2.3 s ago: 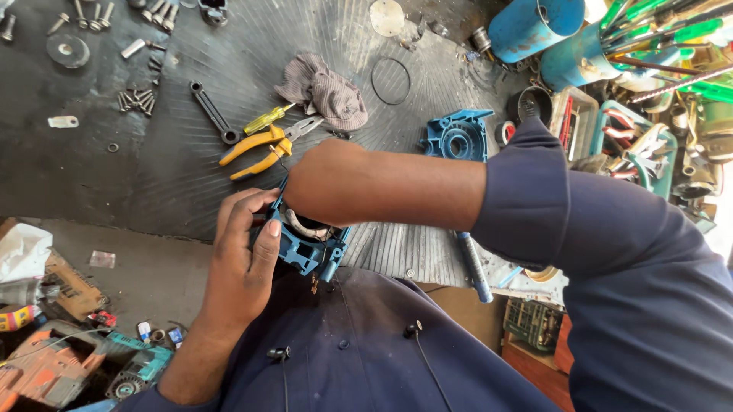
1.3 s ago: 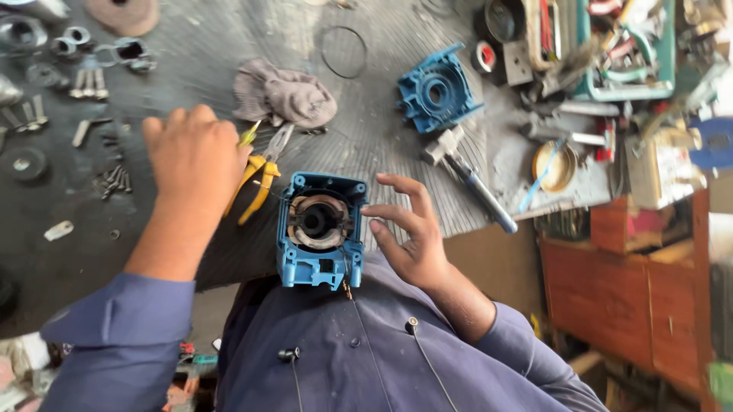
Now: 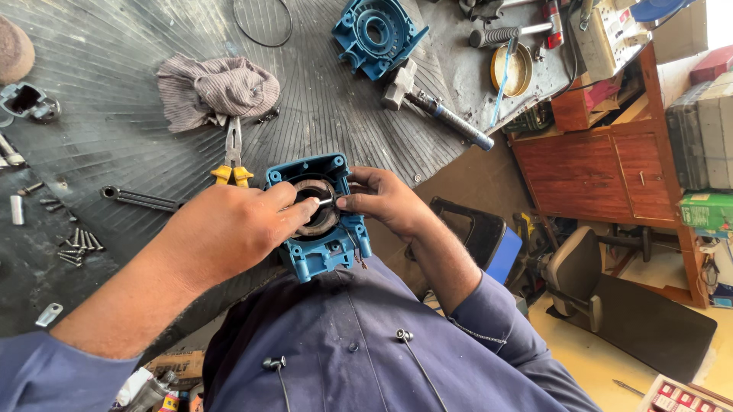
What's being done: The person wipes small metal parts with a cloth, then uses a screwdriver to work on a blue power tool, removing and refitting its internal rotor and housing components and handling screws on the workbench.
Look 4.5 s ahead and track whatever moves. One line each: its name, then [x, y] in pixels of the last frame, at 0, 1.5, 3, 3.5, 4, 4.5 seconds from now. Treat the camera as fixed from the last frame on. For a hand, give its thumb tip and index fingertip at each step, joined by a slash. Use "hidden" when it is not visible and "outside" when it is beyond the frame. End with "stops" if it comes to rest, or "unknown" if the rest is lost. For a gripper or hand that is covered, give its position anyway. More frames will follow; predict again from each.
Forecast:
blue power tool motor housing: [320, 215] [315, 219] [308, 214] [350, 241] [359, 251] [362, 243]
yellow-handled screwdriver: [307, 206] hidden [145, 173] stops
left hand: [283, 222]/[307, 202] [286, 221]/[305, 207] [248, 201]/[206, 163] [304, 240]/[257, 204] [366, 295]/[286, 251] [345, 257]/[291, 217]
right hand: [342, 204]/[332, 177] [340, 205]/[327, 174] [364, 265]/[340, 165] [392, 265]/[370, 188] [385, 245]/[366, 210] [427, 237]/[406, 193]

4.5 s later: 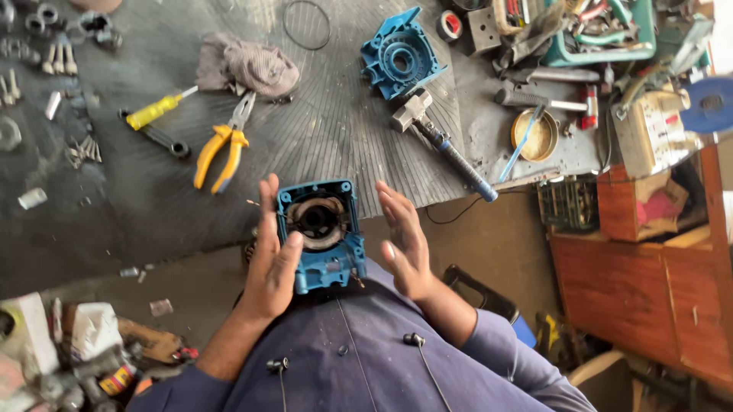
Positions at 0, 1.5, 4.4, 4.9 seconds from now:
blue power tool motor housing: [321, 233] [317, 242] [287, 197] [287, 197]
left hand: [296, 237]/[263, 186] [267, 212]/[269, 208] unknown
right hand: [385, 248]/[378, 199] [357, 237]/[357, 232] unknown

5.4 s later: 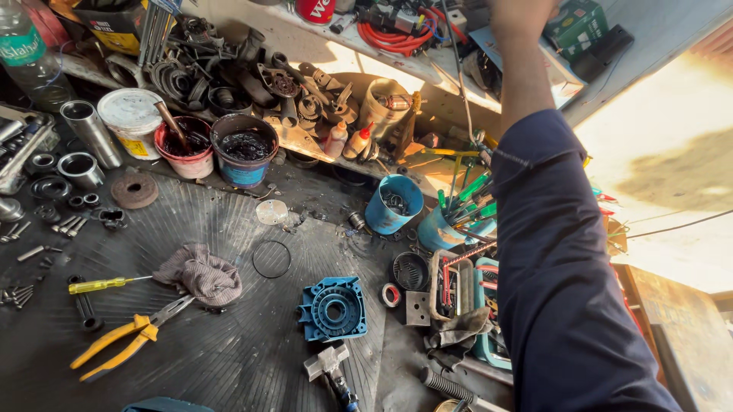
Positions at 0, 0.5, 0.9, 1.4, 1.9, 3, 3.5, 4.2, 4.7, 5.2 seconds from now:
blue power tool motor housing: [167, 406] [167, 406] outside outside outside outside outside outside outside outside
rotor assembly with black fan and bearing: hidden [516, 47] [376, 391] outside outside outside outside outside outside outside

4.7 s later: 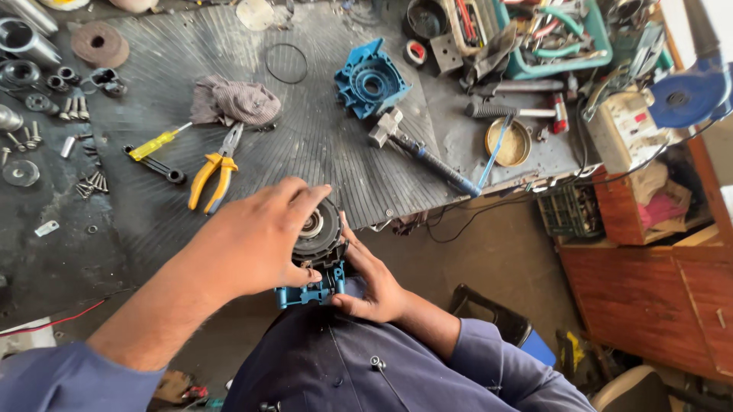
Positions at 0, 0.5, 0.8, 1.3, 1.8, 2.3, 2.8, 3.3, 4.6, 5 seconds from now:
blue power tool motor housing: [313, 272] [317, 256] [327, 252] [314, 243] [335, 233] [363, 249] [393, 266] [382, 276] [364, 267] [322, 280]
rotor assembly with black fan and bearing: [313, 233] [305, 243] [305, 253] [279, 242] [302, 218] [325, 238] [369, 232] [341, 252] [311, 223] [294, 204]
left hand: [313, 281]/[326, 184] [308, 285]/[306, 201] [305, 293]/[301, 214] [287, 279]/[276, 197] [316, 267]/[296, 170] [338, 288]/[321, 190] [391, 251]/[385, 196] [357, 264]/[354, 223] [326, 307]/[318, 217] [299, 294]/[294, 189]
right hand: [333, 306]/[335, 233] [328, 309]/[333, 199] [345, 306]/[324, 192] [329, 294]/[308, 179] [365, 288]/[338, 152] [391, 297]/[358, 164] [433, 278]/[369, 154] [409, 286]/[339, 181] [397, 211]/[351, 203] [315, 268]/[250, 190]

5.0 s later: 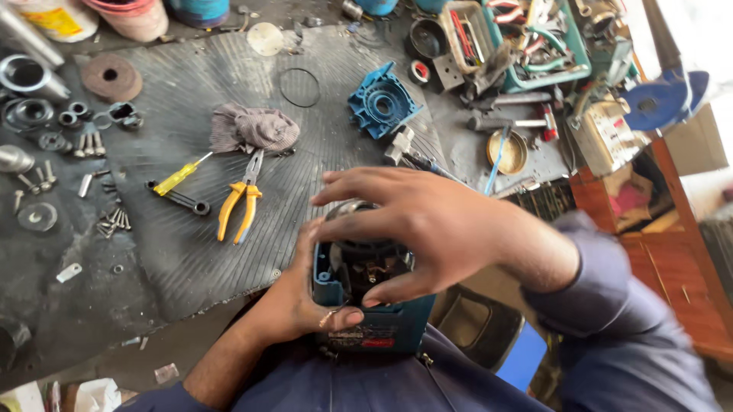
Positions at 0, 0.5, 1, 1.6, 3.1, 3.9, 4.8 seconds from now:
blue power tool motor housing: [372, 303] [364, 330] [367, 343] [369, 306] [407, 274] [343, 231] [334, 227]
rotor assembly with black fan and bearing: [364, 240] [356, 261] [355, 286] [353, 246] [393, 221] [325, 195] [318, 196]
left hand: [358, 321]/[330, 215] [341, 358]/[328, 238] [345, 373]/[335, 246] [348, 341]/[306, 204] [333, 365]/[368, 256] [298, 226]/[308, 201] [333, 241]/[303, 201]
right hand: [385, 298]/[327, 232] [343, 316]/[328, 233] [344, 357]/[321, 226] [406, 381]/[420, 264] [496, 293]/[425, 254] [373, 188]/[340, 192] [327, 260]/[335, 186]

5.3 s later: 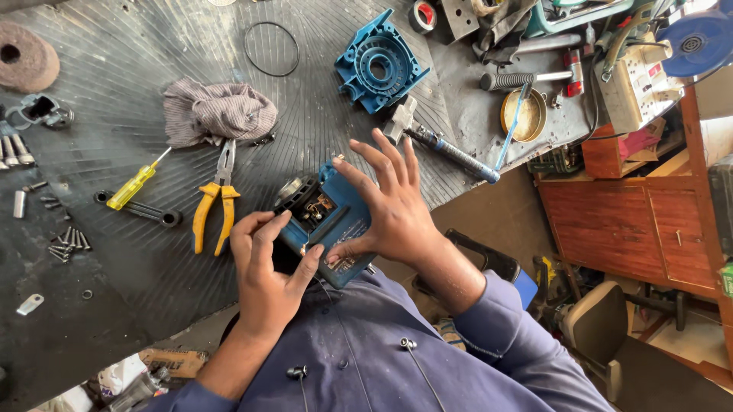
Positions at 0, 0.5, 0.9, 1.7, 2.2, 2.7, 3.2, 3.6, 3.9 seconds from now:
blue power tool motor housing: [329, 225] [328, 227] [317, 215] [329, 210] stops
rotor assembly with black fan and bearing: [302, 201] [290, 211] [286, 223] stops
left hand: [321, 250]/[283, 213] [294, 244]/[280, 228] [322, 261]/[311, 241] [315, 235]/[302, 234] [311, 235]/[301, 229] [314, 241]/[303, 245] [314, 240]/[304, 243] [312, 235]/[303, 239] [307, 235]/[298, 239]
right hand: [333, 263]/[341, 165] [319, 284]/[350, 187] [345, 263]/[310, 177] [334, 241]/[326, 218] [323, 245]/[325, 218] [330, 225]/[323, 203] [336, 216]/[323, 190] [333, 221]/[320, 193] [323, 272]/[311, 231]

